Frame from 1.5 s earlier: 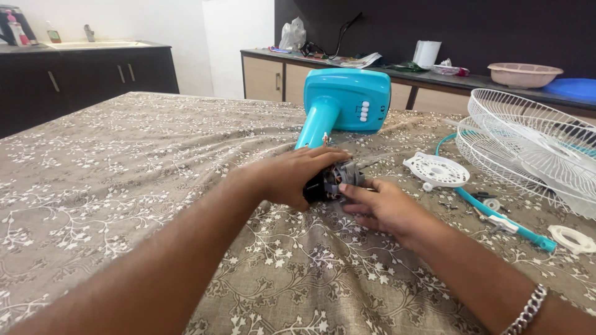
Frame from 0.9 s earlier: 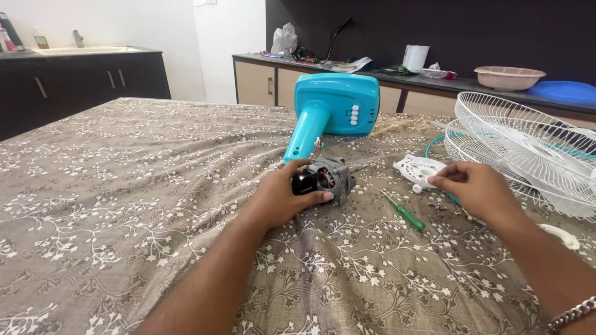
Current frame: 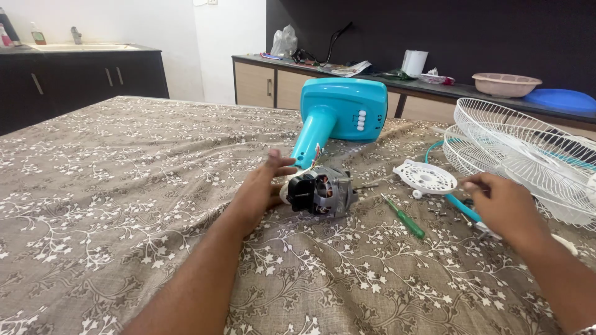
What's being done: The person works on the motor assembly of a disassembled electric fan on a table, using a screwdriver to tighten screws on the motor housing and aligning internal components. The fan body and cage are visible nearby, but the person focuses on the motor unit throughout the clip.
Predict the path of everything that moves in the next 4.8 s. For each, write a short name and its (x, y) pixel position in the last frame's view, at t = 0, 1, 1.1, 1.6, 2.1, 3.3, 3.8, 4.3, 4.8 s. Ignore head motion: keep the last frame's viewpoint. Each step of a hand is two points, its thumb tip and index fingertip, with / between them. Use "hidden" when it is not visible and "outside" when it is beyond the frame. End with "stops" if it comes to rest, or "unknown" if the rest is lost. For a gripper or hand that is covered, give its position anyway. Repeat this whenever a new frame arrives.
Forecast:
grey fan motor: (321, 193) (322, 193) (321, 192) (321, 192) (294, 194) stops
small white plastic gear: hidden (478, 211) (476, 210) (498, 178) hidden hidden (386, 176) (372, 179) (383, 176)
white plastic gear shaft: hidden hidden hidden hidden hidden (368, 167) (338, 157) (359, 175) (364, 174)
left hand: (271, 151)/(293, 162) (281, 169)/(284, 166) (280, 169)/(284, 167) (283, 170)/(286, 168) (338, 149)/(325, 150) (372, 172)/(385, 168) (333, 150)/(337, 148) (356, 181)/(357, 170) (358, 178)/(355, 170)
right hand: (469, 189)/(467, 188) (487, 214)/(487, 208) (480, 217)/(477, 204) (499, 177)/(492, 182) (506, 193)/(494, 198) (376, 188)/(369, 196) (392, 174)/(381, 165) (386, 176)/(370, 167) (383, 179)/(382, 170)

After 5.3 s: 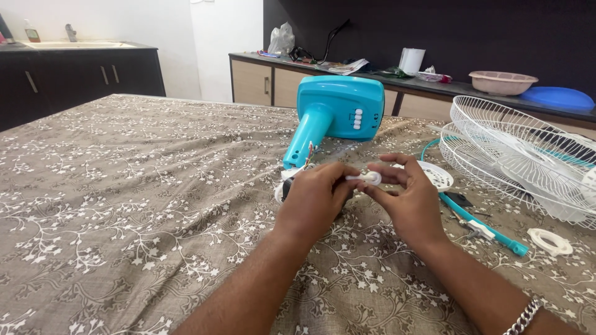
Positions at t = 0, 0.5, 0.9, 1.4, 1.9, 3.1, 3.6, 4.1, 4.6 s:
grey fan motor: (291, 188) (291, 188) (291, 188) (291, 188) (291, 188) (322, 177) (327, 180) stops
small white plastic gear: (373, 178) (368, 177) (366, 168) (357, 173) (361, 173) (339, 185) (328, 186) (325, 191) (320, 193)
white plastic gear shaft: (359, 178) (354, 173) (357, 173) (357, 172) (357, 171) (338, 185) (326, 185) (323, 190) (325, 195)
left hand: (357, 182)/(356, 173) (351, 174)/(352, 164) (356, 176)/(356, 166) (349, 180)/(349, 173) (354, 191)/(361, 164) (312, 190)/(304, 175) (302, 191)/(301, 179) (299, 194)/(301, 180) (303, 201)/(303, 183)
right hand: (365, 186)/(382, 160) (370, 190)/(375, 161) (374, 183)/(376, 166) (360, 178)/(357, 163) (359, 182)/(359, 165) (341, 193)/(339, 183) (336, 198)/(334, 186) (335, 203)/(333, 189) (328, 206)/(327, 192)

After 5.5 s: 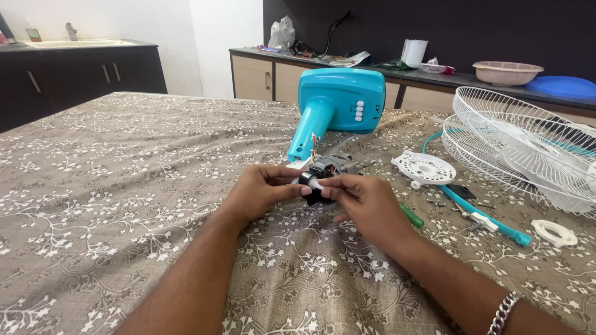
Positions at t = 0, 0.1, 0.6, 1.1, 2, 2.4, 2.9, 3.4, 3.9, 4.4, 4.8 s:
teal fan base and stand: (336, 104) (336, 104) (336, 104) (336, 104) (336, 104) (347, 99) (339, 104) stops
black gearbox cover: (462, 192) (462, 192) (462, 192) (462, 192) (466, 191) (432, 143) (319, 167) (314, 180) stops
left hand: (305, 192)/(304, 175) (304, 193)/(304, 176) (302, 190)/(299, 180) (309, 185)/(296, 171) (316, 201)/(297, 176) (321, 190)/(312, 161) (312, 204)/(304, 170) (308, 196)/(306, 174) (315, 201)/(312, 173) (309, 195)/(307, 171) (316, 191)/(314, 168)
right hand: (331, 193)/(320, 183) (330, 192)/(321, 184) (315, 189)/(332, 186) (344, 173)/(354, 178) (460, 200)/(467, 189) (434, 151)/(430, 143) (333, 171)/(326, 156) (332, 180)/(325, 167) (328, 184)/(323, 177) (335, 188)/(334, 178) (328, 200)/(322, 185)

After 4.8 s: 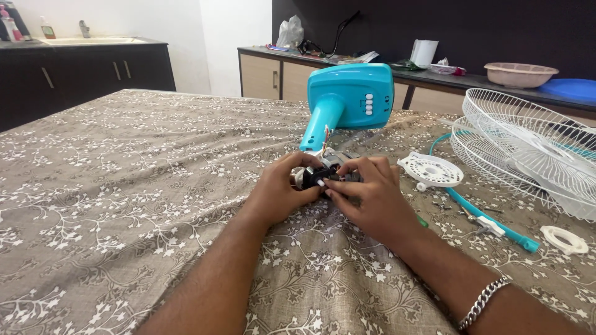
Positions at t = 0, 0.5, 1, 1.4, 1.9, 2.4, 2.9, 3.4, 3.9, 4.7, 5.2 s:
small metal screw: hidden hidden hidden hidden hidden hidden hidden hidden (438, 215) (350, 208) (317, 207)
right hand: (332, 198)/(327, 183) (400, 172)/(403, 171) (459, 215)/(457, 212) (454, 218)/(459, 218) (458, 207)/(462, 215) (449, 194)/(454, 188) (451, 207)/(442, 198) (447, 205)/(444, 203) (432, 218)/(441, 220) (361, 211)/(354, 207) (324, 215)/(321, 209)

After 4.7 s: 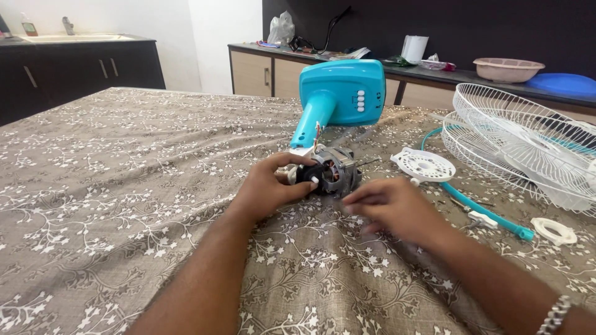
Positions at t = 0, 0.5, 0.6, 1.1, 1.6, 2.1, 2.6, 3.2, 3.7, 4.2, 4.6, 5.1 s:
green screwdriver: (402, 209) (402, 209) (402, 209) (402, 209) (402, 209) (402, 209) (402, 209) (402, 209) (402, 209) (407, 209) (354, 185) (353, 209)
small metal screw: (343, 204) (310, 203) (311, 201) (311, 197) (312, 194) (311, 193) (311, 194) (307, 191) (317, 189) hidden hidden hidden
left hand: (313, 190)/(312, 164) (312, 185)/(304, 159) (309, 186)/(307, 157) (308, 185)/(312, 157) (309, 186)/(316, 161) (296, 183)/(314, 159) (309, 188)/(318, 161) (303, 184)/(317, 160) (304, 184)/(318, 159) (313, 185)/(316, 162) stops
right hand: (354, 206)/(347, 202) (317, 211)/(314, 205) (317, 209)/(314, 204) (316, 202)/(313, 199) (316, 201)/(321, 195) (317, 199)/(323, 194) (315, 198)/(315, 194) (309, 199)/(314, 197) (324, 192)/(333, 194) (395, 205)/(405, 201) (352, 190)/(349, 183) (337, 210)/(351, 205)

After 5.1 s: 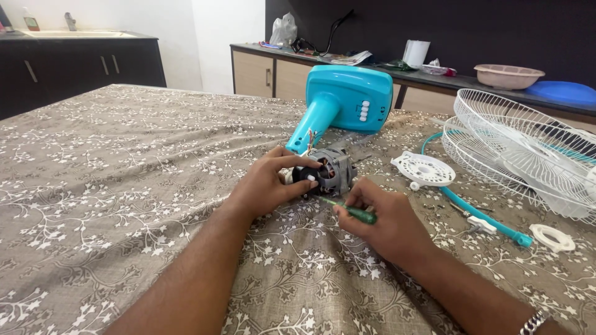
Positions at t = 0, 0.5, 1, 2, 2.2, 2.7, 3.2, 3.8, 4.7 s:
green screwdriver: (355, 212) (346, 215) (343, 209) (341, 208) (328, 202) (331, 203) (325, 203) (331, 202) (328, 207)
left hand: (315, 187)/(319, 164) (315, 187)/(319, 165) (319, 187)/(322, 164) (305, 205)/(322, 161) stops
right hand: (337, 213)/(352, 208) (328, 219)/(344, 213) (336, 213)/(352, 209) (337, 212)/(349, 216) (334, 202)/(346, 215) (332, 205)/(345, 213) (332, 206)/(344, 215) (332, 207)/(344, 212) (322, 195)/(315, 213)

